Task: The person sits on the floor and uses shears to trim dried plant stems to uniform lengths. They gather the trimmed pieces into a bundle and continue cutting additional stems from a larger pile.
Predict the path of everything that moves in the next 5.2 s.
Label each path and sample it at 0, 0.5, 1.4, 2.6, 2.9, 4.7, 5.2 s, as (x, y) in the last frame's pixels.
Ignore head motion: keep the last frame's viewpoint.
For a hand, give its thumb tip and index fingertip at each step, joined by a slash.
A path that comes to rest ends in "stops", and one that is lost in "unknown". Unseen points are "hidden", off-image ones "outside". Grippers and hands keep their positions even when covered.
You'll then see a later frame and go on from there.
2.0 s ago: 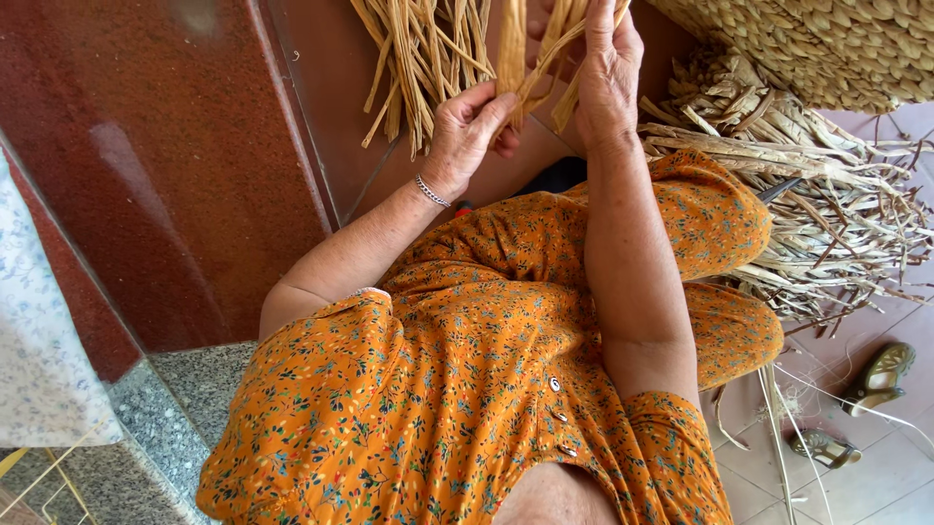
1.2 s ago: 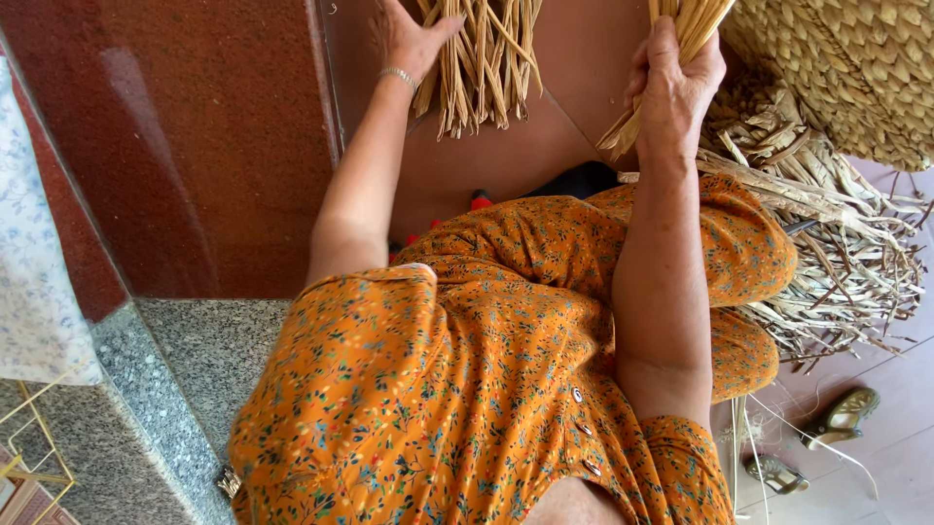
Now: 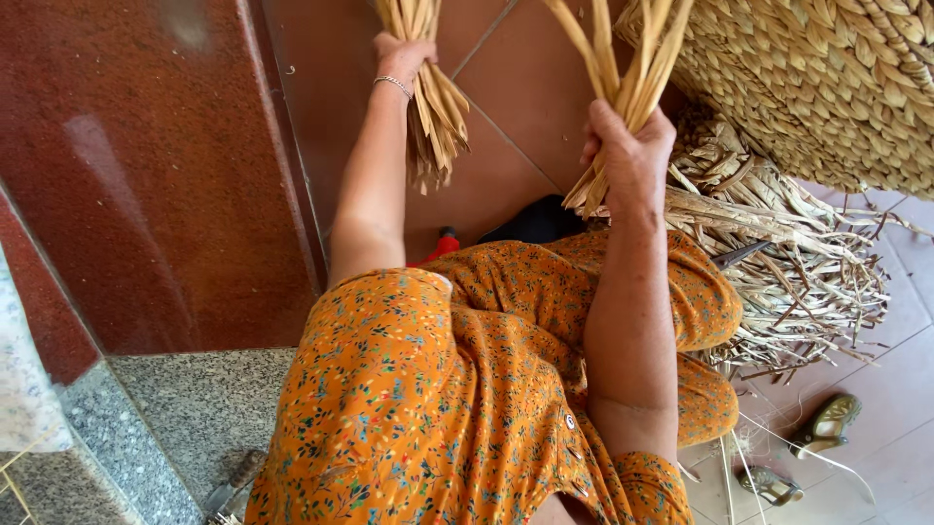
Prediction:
large bundle of trimmed dried stems: (416, 58) (628, 143) outside outside (747, 511) outside outside
small bunch of dried stems: (628, 102) (657, 120) hidden hidden hidden hidden hidden
left hand: (432, 50)/(417, 35) (611, 90)/(636, 68) (832, 454)/outside (700, 454)/(728, 451) (665, 419)/(726, 430) (785, 419)/(773, 406) (869, 500)/(889, 504)
right hand: (594, 98)/(601, 92) (631, 142)/(642, 128) outside (746, 474)/(753, 474) (699, 430)/(705, 425) unknown

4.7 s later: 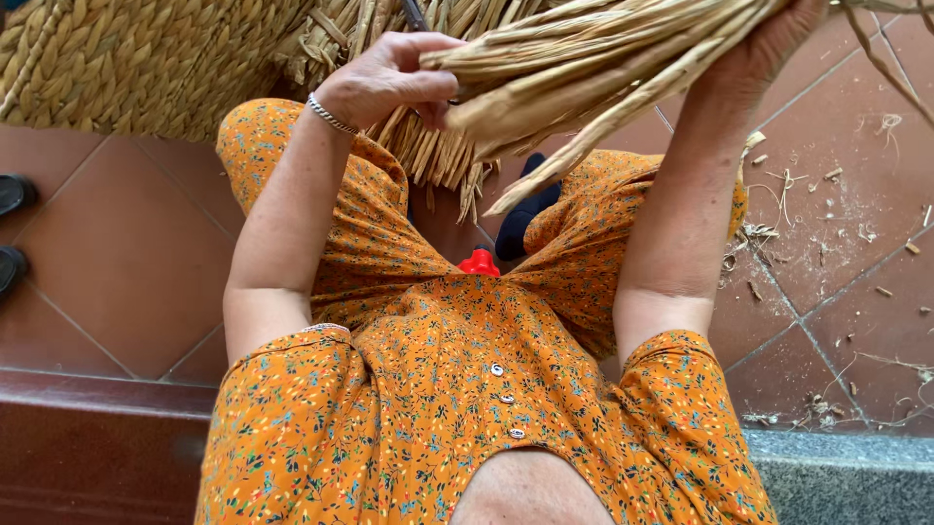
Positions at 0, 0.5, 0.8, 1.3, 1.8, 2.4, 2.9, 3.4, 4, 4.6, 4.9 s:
large bundle of trimmed dried stems: (642, 44) (655, 42) (666, 40) (622, 38) (662, 21) (574, 19) (569, 22) outside outside outside outside
thin dried stem strip: hidden hidden hidden outside (348, 89) outside outside outside outside outside outside
left hand: (451, 84)/(471, 66) (441, 75)/(431, 57) (489, 103)/(483, 86) (470, 23)/outside (406, 50)/(431, 56) outside (576, 98)/outside (539, 52)/outside (512, 35)/outside outside outside

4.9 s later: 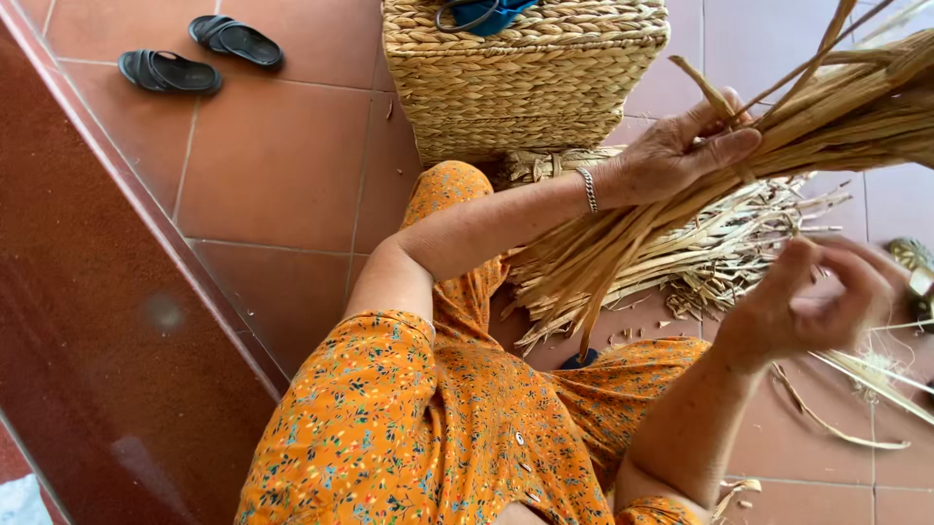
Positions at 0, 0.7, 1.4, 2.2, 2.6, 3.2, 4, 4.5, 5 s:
large bundle of trimmed dried stems: (752, 153) (730, 210) (760, 236) (716, 232) (723, 240) (720, 238) (707, 228) (701, 227) (697, 229)
thin dried stem strip: (715, 99) (677, 162) (722, 193) (696, 213) (694, 214) (680, 195) (674, 217) (690, 241) (693, 237)
left hand: (743, 145)/(754, 134) (679, 203)/(679, 200) (683, 200)/(661, 221) (673, 221)/(672, 204) (671, 206)/(681, 197) (666, 229)/(700, 197) (684, 214)/(701, 209) (696, 222)/(694, 206) (673, 222)/(691, 210)
right hand: (803, 230)/(829, 235) (679, 217)/(687, 189) (738, 222)/(747, 210) (694, 231)/(706, 205) (711, 231)/(718, 209) (717, 221)/(721, 210) (723, 220)/(702, 205) (733, 216)/(687, 206) (672, 244)/(684, 209)

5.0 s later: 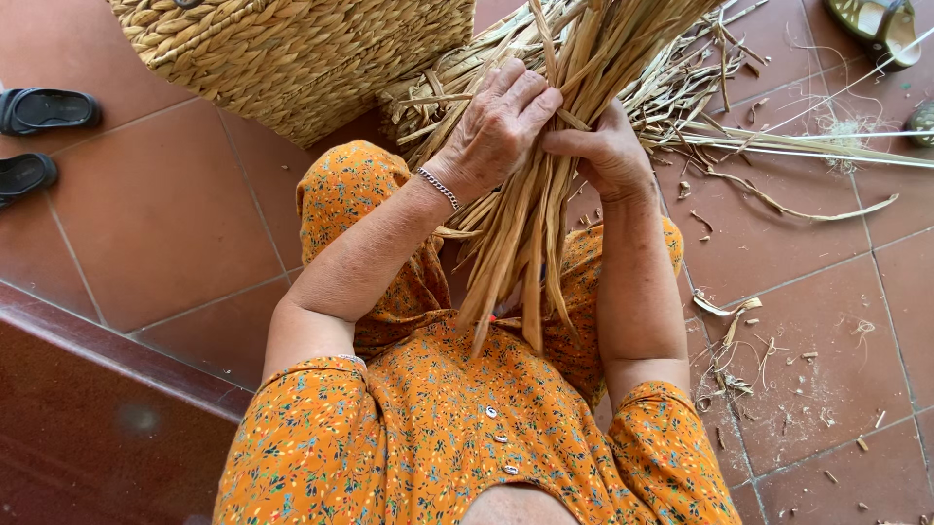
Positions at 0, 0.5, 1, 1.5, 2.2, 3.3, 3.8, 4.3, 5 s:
large bundle of trimmed dried stems: (569, 109) (549, 106) (548, 99) (549, 104) (548, 104) (548, 92) (526, 99) (567, 78) (506, 85)
thin dried stem strip: (569, 120) (552, 105) (549, 95) (550, 104) (555, 107) (553, 99) (563, 98) (573, 96) (515, 116)
left hand: (543, 112)/(554, 91) (527, 98)/(531, 111) (531, 93)/(534, 80) (536, 104)/(529, 81) (524, 96)/(524, 65) (542, 45)/(519, 5) unknown
right hand: (549, 139)/(548, 92) (537, 122)/(571, 64) (552, 103)/(558, 104) (567, 111)/(576, 110) (592, 112)/(605, 93) (525, 135)/(552, 83) (528, 140)/(532, 112) (547, 137)/(566, 87) (508, 157)/(523, 95)

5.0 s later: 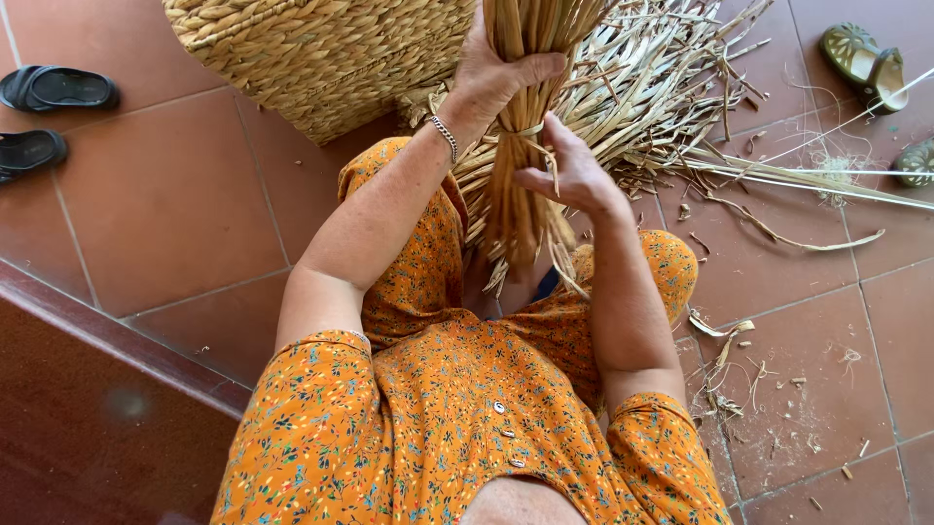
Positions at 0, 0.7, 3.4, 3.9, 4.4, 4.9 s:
large bundle of trimmed dried stems: (522, 102) (634, 131) (127, 426) (95, 439) stops
black-handled shears: (507, 165) (507, 165) (507, 165) (507, 165) (507, 165) (586, 52)
thin dried stem strip: (525, 133) hidden hidden hidden (136, 402) (136, 402)
left hand: (556, 66)/(530, 7) (577, 207)/(600, 125) outside (125, 378)/(114, 381) (467, 124)/(468, 120) (472, 168)/(463, 139)
right hand: (516, 172)/(533, 114) (694, 87)/(707, 47) (620, 130)/(623, 119) (611, 123)/(612, 113) (596, 145)/(600, 135) (565, 150)/(577, 134)

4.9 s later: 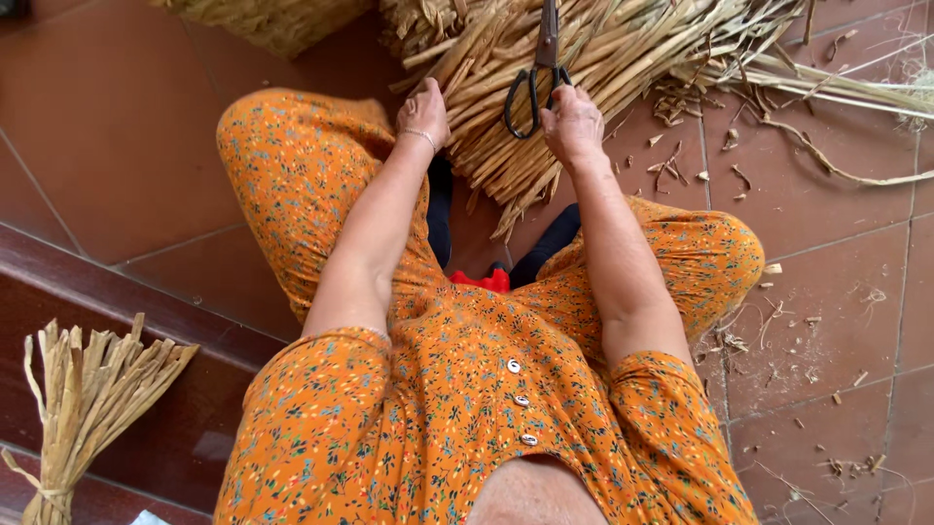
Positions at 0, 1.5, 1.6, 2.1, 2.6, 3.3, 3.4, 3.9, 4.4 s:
black-handled shears: (544, 70) (554, 174) (557, 169) (554, 174) (628, 187) (627, 191) (627, 189) (618, 184) (581, 176)
single dried stem: (435, 85) (542, 108) (548, 107) (537, 117) (436, 39) (468, 131) (471, 126) (513, 110) (522, 105)
single dried stem: hidden hidden hidden hidden hidden hidden hidden (550, 78) (563, 109)
left hand: (437, 120)/(425, 83) (541, 118)/(539, 132) (540, 117)/(539, 132) (540, 119)/(543, 136) (476, 31)/(459, 37) (489, 142)/(492, 131) (494, 136)/(496, 131) (543, 116)/(530, 117) (557, 115)/(558, 120)
right hand: (541, 113)/(556, 94) (560, 205)/(547, 150) (557, 203)/(548, 149) (547, 200)/(550, 160) (631, 194)/(602, 165) (619, 186)/(608, 169) (616, 186)/(610, 169) (579, 185)/(608, 157) (588, 200)/(569, 152)

